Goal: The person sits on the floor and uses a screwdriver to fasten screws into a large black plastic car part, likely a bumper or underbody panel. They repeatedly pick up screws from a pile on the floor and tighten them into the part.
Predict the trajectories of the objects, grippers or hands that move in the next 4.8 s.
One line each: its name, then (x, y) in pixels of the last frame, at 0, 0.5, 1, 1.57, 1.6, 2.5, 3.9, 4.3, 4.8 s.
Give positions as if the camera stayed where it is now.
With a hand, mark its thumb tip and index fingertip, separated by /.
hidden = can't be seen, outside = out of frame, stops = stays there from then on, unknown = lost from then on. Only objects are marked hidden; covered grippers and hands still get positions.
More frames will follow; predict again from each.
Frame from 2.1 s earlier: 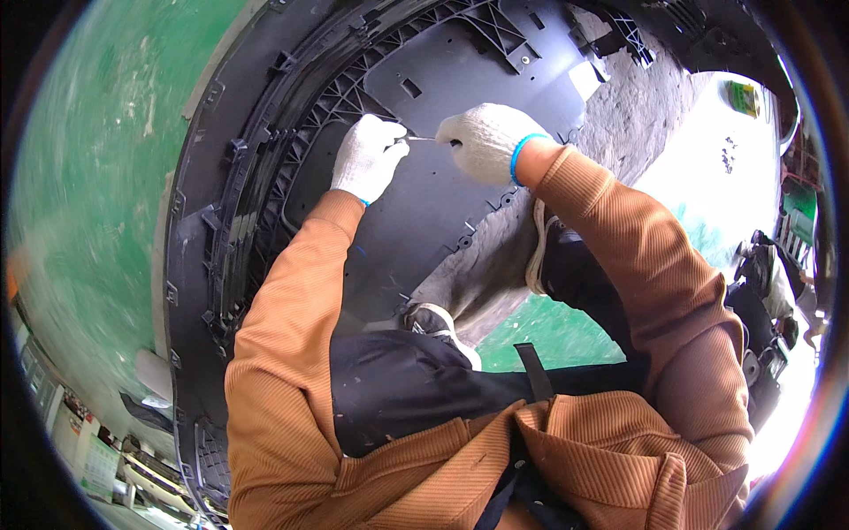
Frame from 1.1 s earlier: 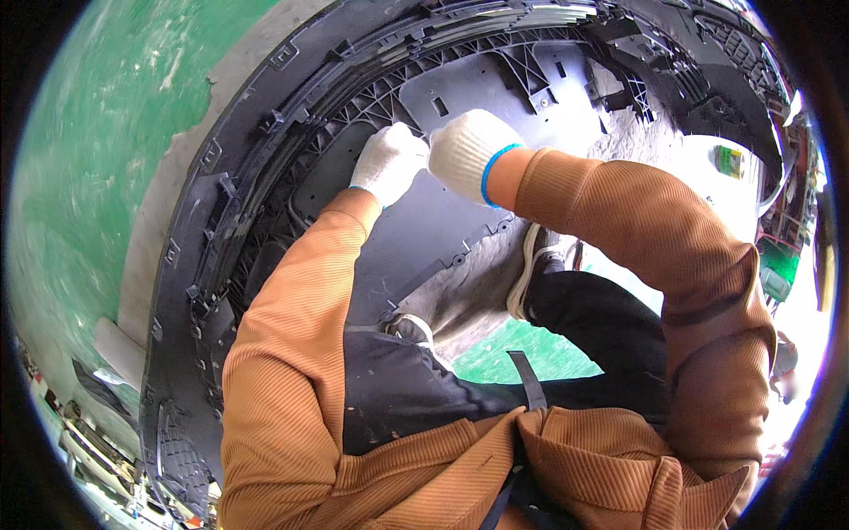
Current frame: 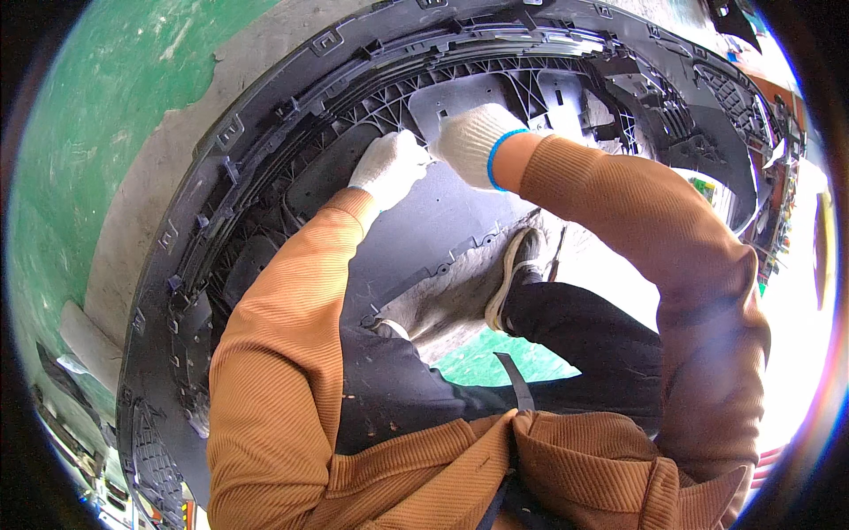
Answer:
left hand: (423, 169)/(420, 159) (422, 167)/(421, 160) (424, 162)/(418, 155) (423, 166)/(427, 156) (422, 168)/(427, 157) (424, 153)/(389, 144) (421, 150)/(388, 143) stops
right hand: (463, 157)/(460, 153) (448, 171)/(451, 166) (435, 150)/(441, 142) (450, 143)/(448, 145) (451, 142)/(450, 145) (442, 157)/(453, 152) (457, 154)/(460, 149) (452, 153)/(449, 149) (454, 180)/(455, 177)

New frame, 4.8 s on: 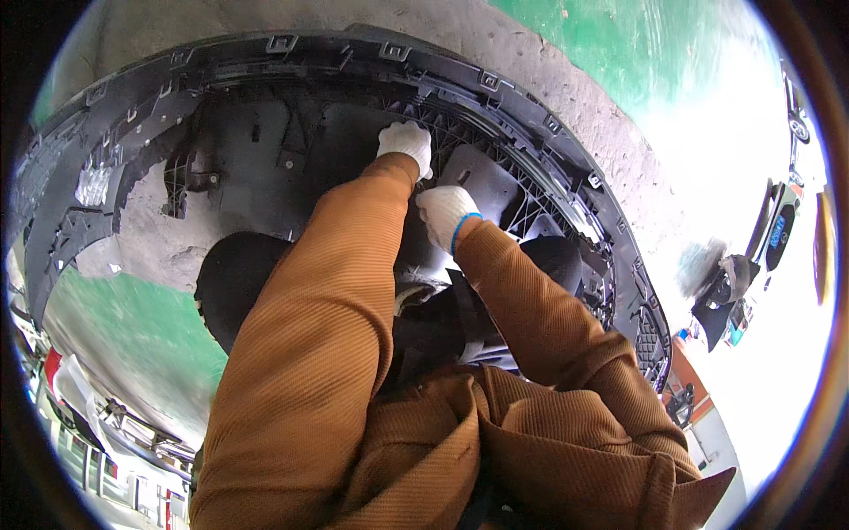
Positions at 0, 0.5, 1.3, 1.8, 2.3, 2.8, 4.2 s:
screwdriver with green and black handle: (423, 201) (440, 188) (434, 187) (436, 192) (441, 197) (441, 201) hidden
right hand: (427, 214)/(429, 213) (440, 202)/(443, 204) (436, 194)/(440, 195) (434, 198)/(437, 199) (442, 206)/(442, 204) (438, 208)/(437, 207) (440, 214)/(443, 212)

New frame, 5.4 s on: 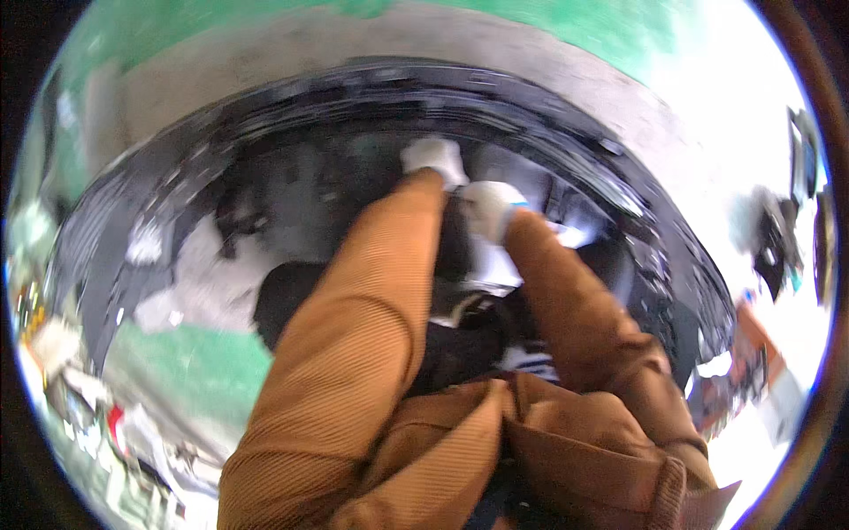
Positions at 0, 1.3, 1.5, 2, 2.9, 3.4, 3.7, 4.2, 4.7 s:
screwdriver with green and black handle: hidden hidden hidden (478, 201) (402, 181) (350, 205) (338, 213) hidden hidden
left hand: (457, 184)/(441, 160) (461, 177)/(445, 152) (460, 175)/(443, 152) (468, 182)/(449, 151) (244, 205)/(216, 197) (246, 205)/(219, 200) (246, 203)/(219, 200) (252, 208)/(234, 206) (251, 201)/(232, 200)
right hand: (467, 219)/(469, 218) (462, 222)/(463, 216) (458, 215)/(460, 212) (486, 215)/(483, 209) (414, 195)/(403, 184) (345, 209)/(346, 198) (345, 220)/(348, 210) (371, 196)/(377, 187) (366, 177)/(372, 172)

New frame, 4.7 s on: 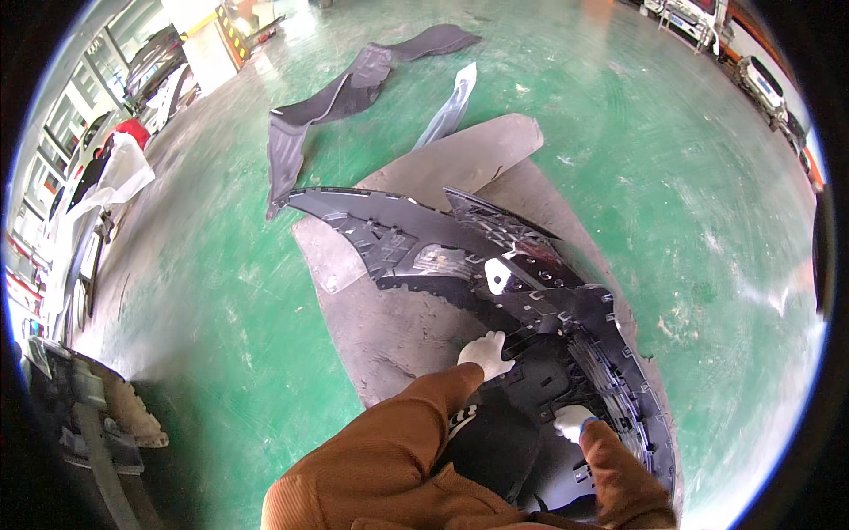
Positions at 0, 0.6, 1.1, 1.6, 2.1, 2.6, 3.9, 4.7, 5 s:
screwdriver with green and black handle: hidden hidden (547, 424) (544, 430) (533, 405) (511, 397) (511, 391) stops
left hand: (510, 362)/(494, 341) (508, 362)/(493, 345) (501, 361)/(489, 336) (501, 365)/(490, 336) (490, 368)/(493, 331) stops
right hand: (556, 427)/(558, 427) (544, 430)/(546, 432) (552, 432)/(553, 432) (543, 437)/(542, 437) (531, 418)/(530, 409) (510, 402)/(509, 392) (509, 391)/(509, 394) stops

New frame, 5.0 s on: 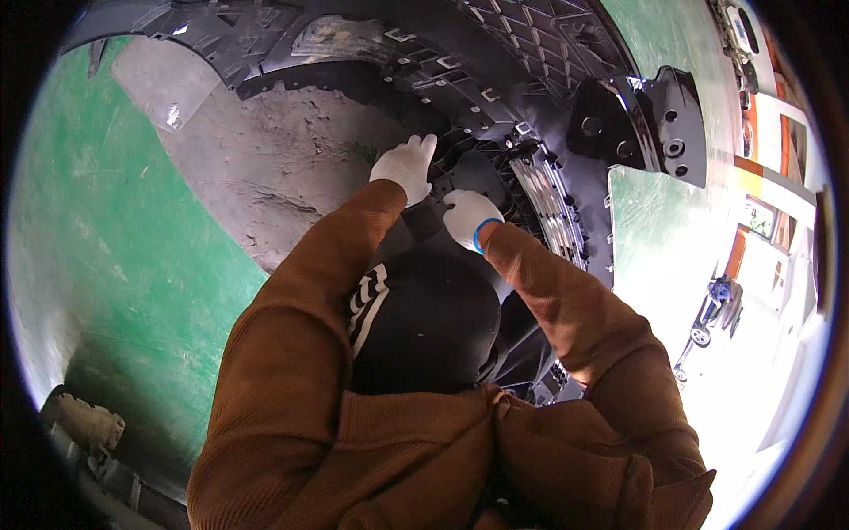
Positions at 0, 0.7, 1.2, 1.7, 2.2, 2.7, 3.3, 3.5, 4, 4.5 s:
screwdriver with green and black handle: (447, 204) (449, 198) (535, 325) (513, 305) (505, 307) (506, 306) (504, 296) (502, 297) (512, 301) (522, 306)
left hand: (425, 184)/(428, 140) (431, 181)/(434, 131) (432, 172)/(452, 126) (510, 281)/(508, 266) (501, 294)/(500, 286) (501, 296)/(500, 289) (493, 285)/(494, 283) (497, 292)/(496, 290) (502, 294)/(498, 286) (480, 244)/(473, 229)
right hand: (449, 209)/(446, 206) (442, 202)/(440, 207) (531, 330)/(529, 317) (512, 313)/(507, 301) (510, 320)/(505, 311) (511, 321)/(506, 315) (510, 324)/(508, 313) (503, 320)/(498, 312) (525, 302)/(524, 307) (522, 302)/(520, 304)

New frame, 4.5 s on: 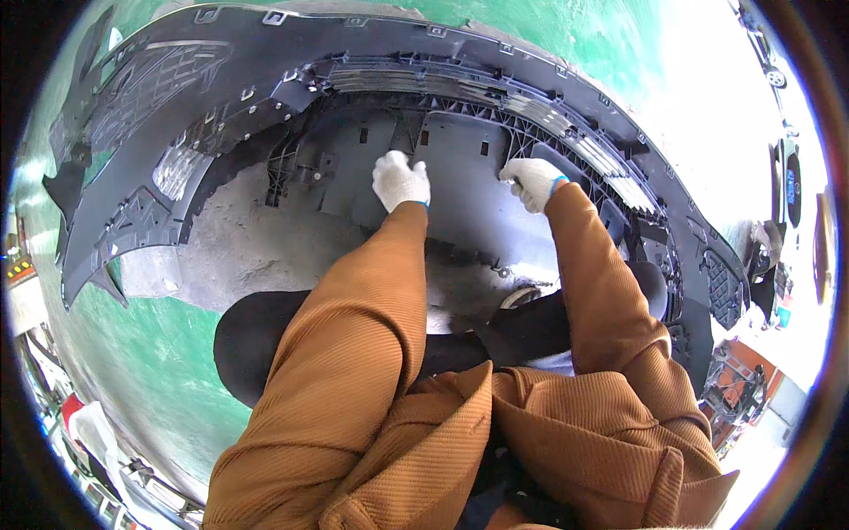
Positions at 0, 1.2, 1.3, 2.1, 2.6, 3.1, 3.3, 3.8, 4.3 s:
screwdriver with green and black handle: (513, 182) (407, 165) (407, 163) (405, 171) (511, 211) (595, 251) (597, 254) (596, 252) (590, 237)
left hand: (421, 165)/(402, 160) (413, 165)/(402, 163) (410, 165)/(402, 163) (402, 161)/(397, 168) (406, 155)/(381, 155) (489, 184)/(481, 158) (526, 210)/(528, 184) (536, 224)/(540, 201) (565, 230)/(562, 203)
right hand: (506, 178)/(510, 181) (429, 186)/(427, 185) (421, 180)/(428, 182) (415, 192)/(408, 190) (593, 196)/(579, 168) (598, 262)/(593, 246) (600, 263)/(595, 247) (600, 265)/(593, 250) (598, 255)/(594, 252)

